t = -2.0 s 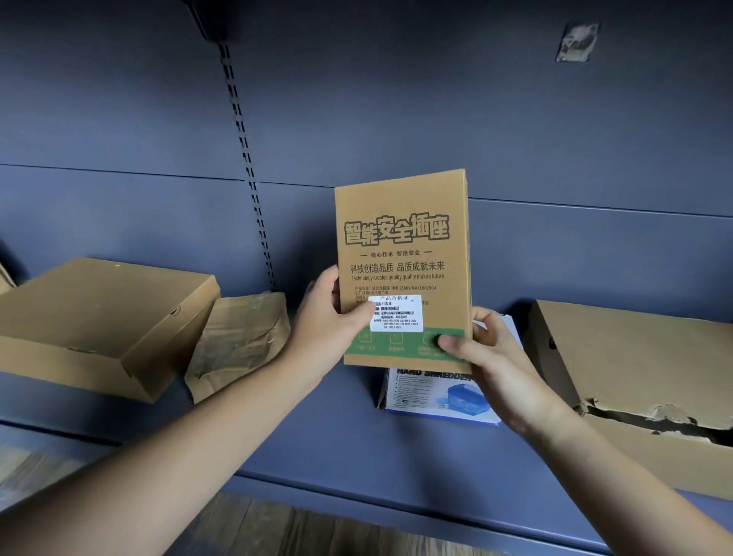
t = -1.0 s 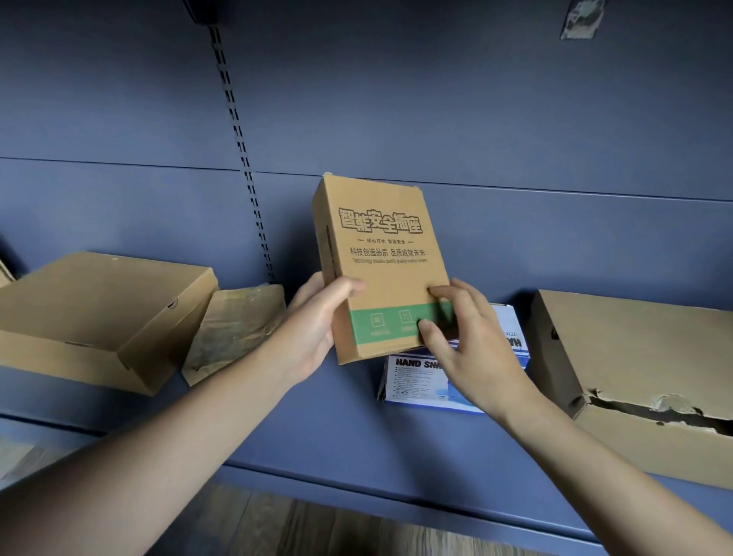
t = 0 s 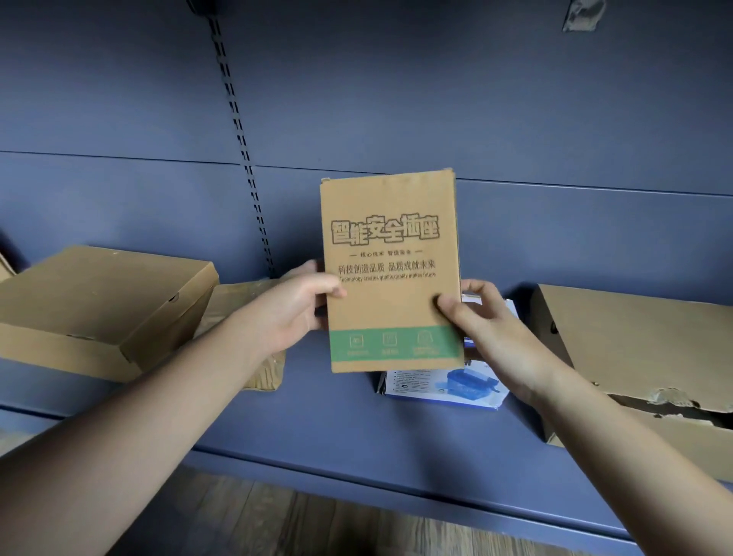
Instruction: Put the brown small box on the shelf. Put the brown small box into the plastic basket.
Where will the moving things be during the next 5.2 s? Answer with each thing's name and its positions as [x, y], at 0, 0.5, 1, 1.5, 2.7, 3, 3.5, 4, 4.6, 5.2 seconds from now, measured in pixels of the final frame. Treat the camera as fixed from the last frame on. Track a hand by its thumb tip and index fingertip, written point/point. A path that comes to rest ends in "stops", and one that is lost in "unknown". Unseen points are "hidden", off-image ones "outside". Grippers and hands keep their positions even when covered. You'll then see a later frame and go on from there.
small brown box with green stripe: [392, 272] [355, 296] [316, 345] [302, 367] stops
crumpled taped brown parcel: [243, 327] [243, 327] [243, 327] [243, 327] [237, 333] [231, 319] [219, 266] [218, 267] [188, 269] [206, 270]
left hand: [342, 298]/[354, 270] [310, 334]/[316, 305] [290, 326]/[296, 323] [270, 323]/[282, 318] [200, 341]/[197, 329] [199, 326]/[208, 319] [171, 282]/[175, 282] [155, 286]/[174, 275] [160, 278]/[172, 272] [153, 291]/[164, 278]
right hand: [439, 298]/[441, 292] [386, 366]/[395, 324] [344, 354]/[353, 347] [350, 349]/[361, 353] [262, 332]/[265, 352] [253, 327]/[248, 342] [228, 287]/[262, 275] [232, 280]/[228, 295] [198, 288]/[180, 279] [219, 288]/[234, 290]

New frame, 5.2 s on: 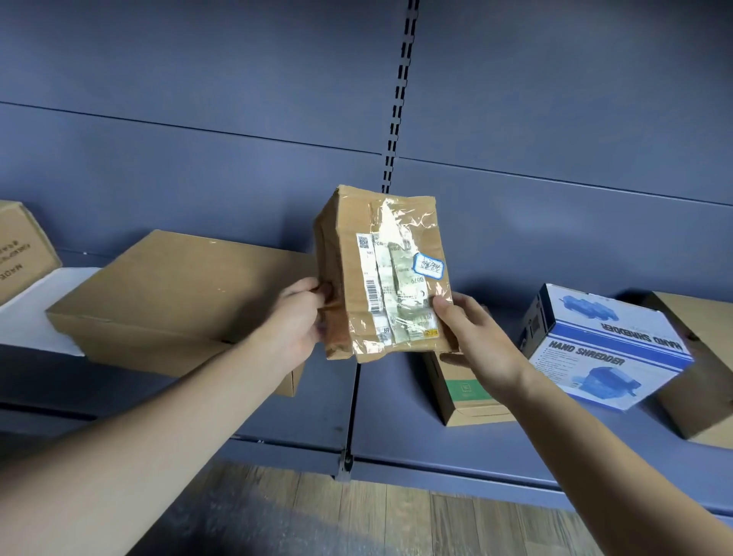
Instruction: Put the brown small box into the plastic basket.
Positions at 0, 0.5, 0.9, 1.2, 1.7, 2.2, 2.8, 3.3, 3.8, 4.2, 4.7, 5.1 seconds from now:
crumpled taped brown parcel: [384, 273] [395, 283] [377, 338] [387, 349] [418, 284] [424, 287] [477, 308] hidden hidden hidden hidden hidden
left hand: [327, 293]/[340, 280] [326, 288]/[344, 281] [387, 279]/[389, 243] [365, 353]/[396, 276] [389, 296]/[376, 278] [398, 293]/[383, 291] [435, 321]/[428, 311] unknown
right hand: [433, 295]/[429, 296] [436, 303]/[415, 296] [406, 336]/[408, 303] [417, 356]/[404, 315] [428, 299]/[444, 284] [435, 297]/[435, 284] [492, 328]/[491, 319] unknown

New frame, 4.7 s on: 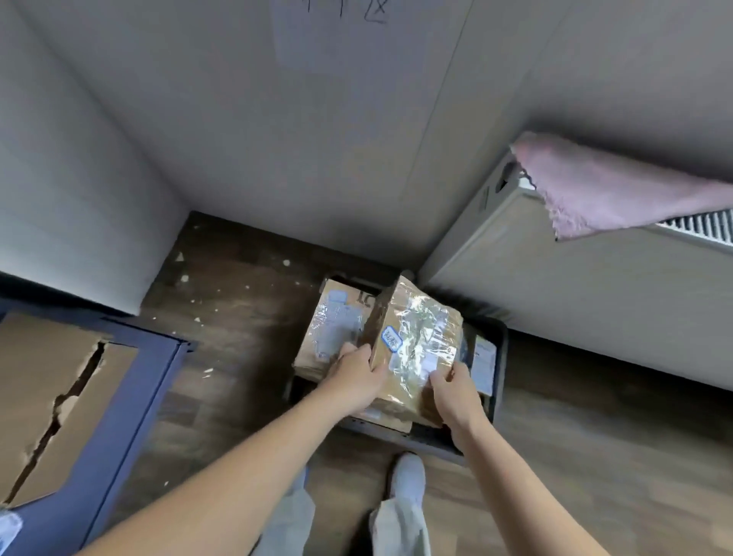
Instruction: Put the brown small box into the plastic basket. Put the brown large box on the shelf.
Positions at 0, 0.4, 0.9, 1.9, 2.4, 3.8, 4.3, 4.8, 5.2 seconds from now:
crumpled taped brown parcel: [412, 350] [417, 339] [426, 337] hidden hidden hidden hidden hidden hidden
left hand: [385, 361]/[376, 370] [400, 353]/[397, 354] [406, 350]/[397, 333] outside unknown
right hand: [438, 373]/[438, 379] [441, 355]/[443, 349] [437, 355]/[451, 349] outside/[55, 386] unknown

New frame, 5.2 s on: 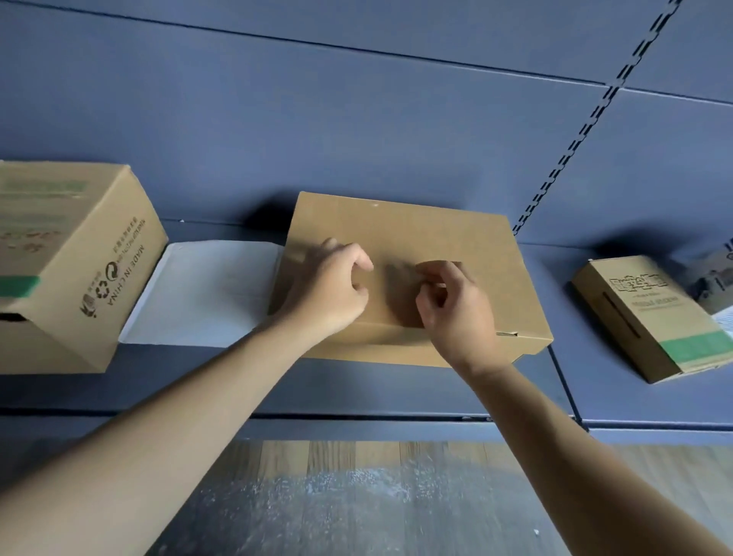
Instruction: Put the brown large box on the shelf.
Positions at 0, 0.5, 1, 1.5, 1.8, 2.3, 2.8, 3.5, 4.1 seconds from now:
large plain brown shoebox: [408, 279] [404, 280] [406, 283] [401, 274] [398, 260] [388, 260] [355, 238] [409, 249] [413, 229]
left hand: [357, 281]/[368, 274] [319, 278]/[289, 272] [303, 273]/[286, 294] [253, 197]/[249, 199] [353, 290]/[296, 172] [360, 322]/[413, 212] [392, 309]/[449, 184] [357, 342]/[415, 180] [315, 287]/[308, 132]
right hand: [428, 289]/[416, 276] [468, 298]/[480, 293] [526, 309]/[544, 292] [480, 322]/[569, 238] [501, 296]/[561, 227] [532, 277]/[548, 227] [565, 277]/[584, 205] [525, 356]/[606, 204] [499, 335]/[542, 181]

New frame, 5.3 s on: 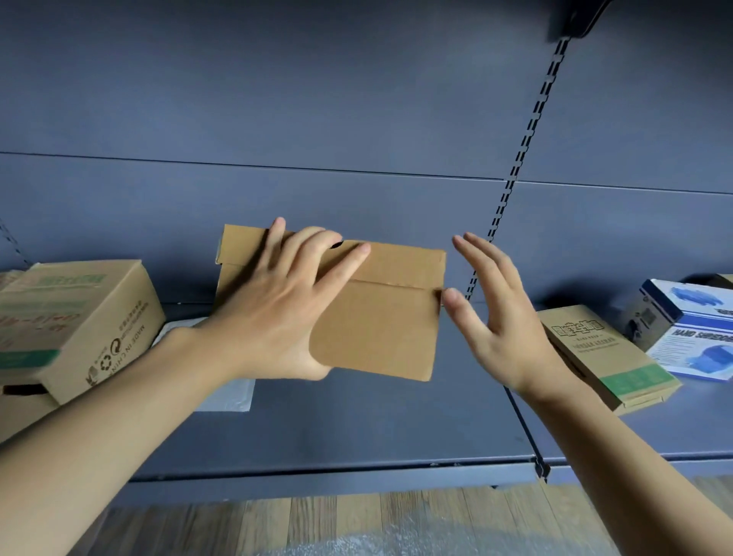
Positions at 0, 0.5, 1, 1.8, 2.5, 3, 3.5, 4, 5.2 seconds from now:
large plain brown shoebox: [330, 300] [374, 356] [368, 329] [339, 328] [296, 320] [284, 328] [317, 364] [367, 326] hidden
right hand: [444, 288]/[451, 240] [513, 306]/[510, 310] [490, 309]/[484, 319] [452, 309]/[456, 302] [466, 301]/[451, 289] [410, 313]/[401, 326] [433, 331]/[417, 366] [479, 328]/[449, 328] unknown

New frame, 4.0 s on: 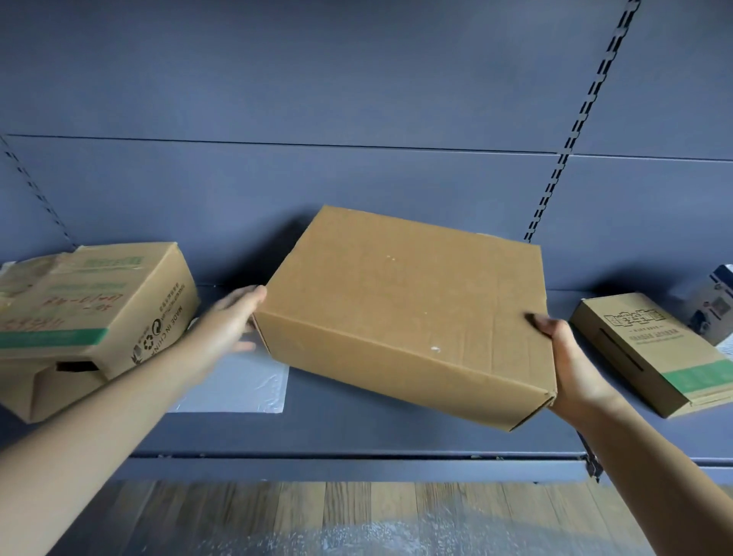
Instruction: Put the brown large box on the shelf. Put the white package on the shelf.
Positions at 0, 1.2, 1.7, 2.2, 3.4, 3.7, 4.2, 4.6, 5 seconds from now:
large plain brown shoebox: [407, 312] hidden hidden [406, 334] [426, 337] stops
white padded mailer: [238, 378] [238, 378] [238, 378] [238, 378] [238, 378] [238, 378] [238, 378] [226, 348] [212, 291]

